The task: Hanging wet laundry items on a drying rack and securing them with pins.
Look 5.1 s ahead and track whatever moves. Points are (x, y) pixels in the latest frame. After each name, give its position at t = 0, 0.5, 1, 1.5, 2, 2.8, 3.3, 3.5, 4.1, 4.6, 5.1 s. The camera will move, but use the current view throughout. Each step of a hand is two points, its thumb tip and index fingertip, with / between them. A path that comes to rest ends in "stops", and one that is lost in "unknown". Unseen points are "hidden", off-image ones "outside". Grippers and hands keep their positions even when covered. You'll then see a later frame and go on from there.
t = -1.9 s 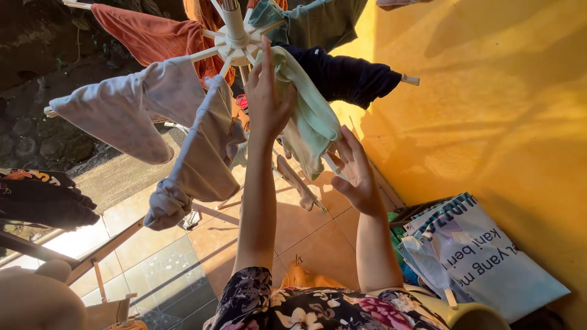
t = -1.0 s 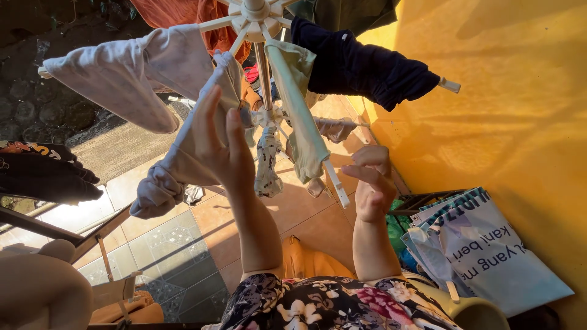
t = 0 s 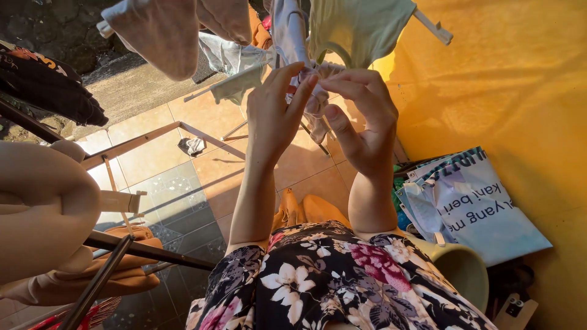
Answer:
white rotating drying rack: (286, 32) (279, 99) stops
pale lavender patterned garment: (170, 32) (170, 32) (300, 38) outside outside (284, 38) hidden hidden hidden hidden hidden
left hand: (307, 77)/(294, 66) (253, 70)/(231, 43) (299, 64)/(300, 37) (282, 18)/outside (278, 5)/outside (273, 89)/(261, 66) (284, 147)/(275, 122) (310, 193)/(302, 168) (432, 263)/(432, 244) (444, 261)/(444, 260) (419, 254)/(415, 243)
right hand: (326, 104)/(328, 83) (340, 74)/(355, 49) (316, 58)/(312, 29) (298, 15)/outside outside (323, 59)/(308, 45) (356, 142)/(342, 115) (384, 194)/(370, 167) (490, 280)/(470, 257) (453, 259)/(445, 255) (399, 252)/(403, 247)

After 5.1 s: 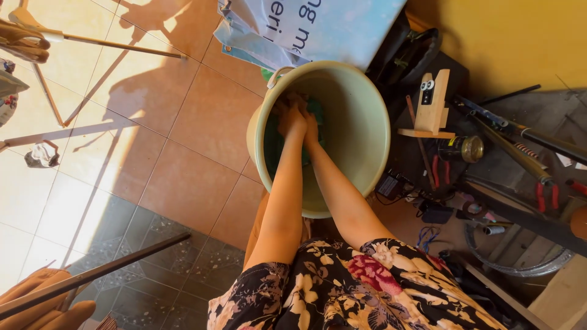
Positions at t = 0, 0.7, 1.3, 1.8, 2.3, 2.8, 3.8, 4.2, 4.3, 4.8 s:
small beige garment: (292, 99) (301, 98) (209, 208) outside outside outside outside outside outside outside
left hand: (299, 107)/(291, 98) (294, 92)/(303, 91) (134, 140)/(141, 128) outside outside unknown
right hand: (292, 118)/(295, 108) (312, 94)/(306, 98) (194, 148)/(185, 145) outside outside outside unknown

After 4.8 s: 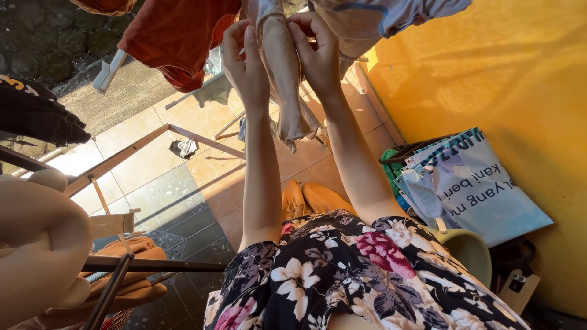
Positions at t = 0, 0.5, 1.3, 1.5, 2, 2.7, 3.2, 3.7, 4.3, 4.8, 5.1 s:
small beige garment: (285, 78) (276, 68) hidden hidden hidden hidden hidden hidden hidden hidden hidden
teal fluffy towel: (432, 264) (432, 264) (432, 264) (432, 264) (426, 260) (419, 256) (400, 242) (419, 257) outside outside (391, 329)
left hand: (252, 31)/(253, 24) (266, 85)/(255, 73) (293, 165)/(285, 143) (321, 199)/(314, 174) (436, 255)/(419, 226) (427, 248)/(422, 241) (391, 239)/(383, 231) (438, 246)/(426, 243) outside outside (339, 322)/(346, 317)
right hand: (292, 25)/(288, 21) (303, 67)/(294, 51) (340, 150)/(334, 131) (369, 191)/(366, 169) (479, 249)/(469, 234) (437, 246)/(435, 245) (390, 248)/(401, 231) (422, 248)/(421, 243) outside outside (428, 290)/(421, 283)

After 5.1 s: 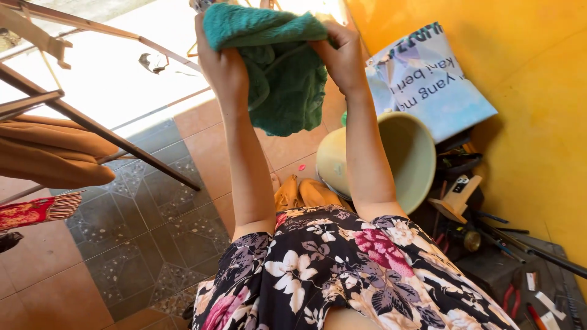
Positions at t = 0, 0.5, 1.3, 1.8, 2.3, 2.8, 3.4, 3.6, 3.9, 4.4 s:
teal fluffy towel: (275, 64) (181, 45) (127, 33) outside outside outside outside outside outside outside
left hand: (221, 35)/(221, 11) (119, 17)/outside (20, 10)/outside (164, 9)/outside outside outside outside outside outside outside
right hand: (314, 33)/(310, 29) (260, 57)/(265, 46) (189, 18)/(195, 23) outside outside outside outside outside outside outside

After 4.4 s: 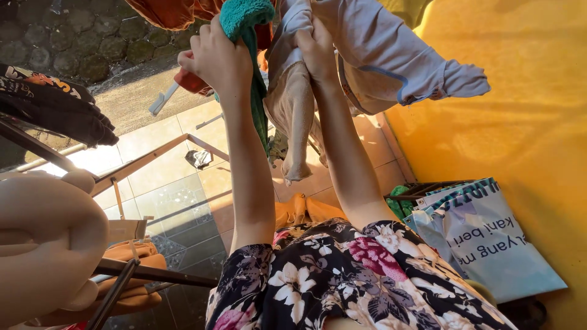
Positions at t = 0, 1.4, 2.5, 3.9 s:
white rotating drying rack: (280, 14) (289, 16) outside (346, 21)
pale lavender patterned garment: (289, 39) (298, 47) (317, 38) (346, 9)
teal fluffy towel: (249, 32) (251, 42) (277, 30) (275, 48)
left hand: (227, 41)/(215, 17) (234, 51)/(224, 33) (262, 45)/(254, 19) (257, 41)/(255, 10)
right hand: (296, 31)/(291, 21) (304, 23)/(300, 18) outside (333, 2)/outside

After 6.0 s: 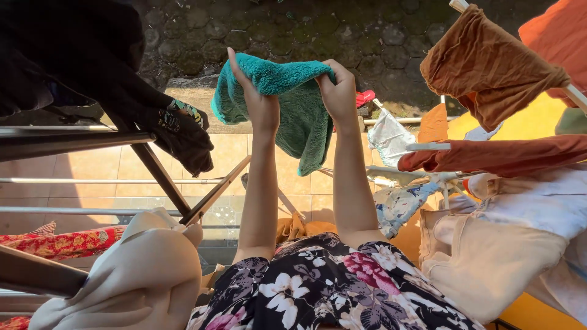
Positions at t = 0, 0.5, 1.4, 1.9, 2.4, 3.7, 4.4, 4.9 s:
teal fluffy towel: (286, 101) (243, 48) outside outside outside outside outside outside
left hand: (269, 68)/(227, 49) (252, 10)/outside outside outside outside outside outside outside
right hand: (315, 67)/(313, 72) (273, 39)/(272, 37) outside outside outside outside outside outside

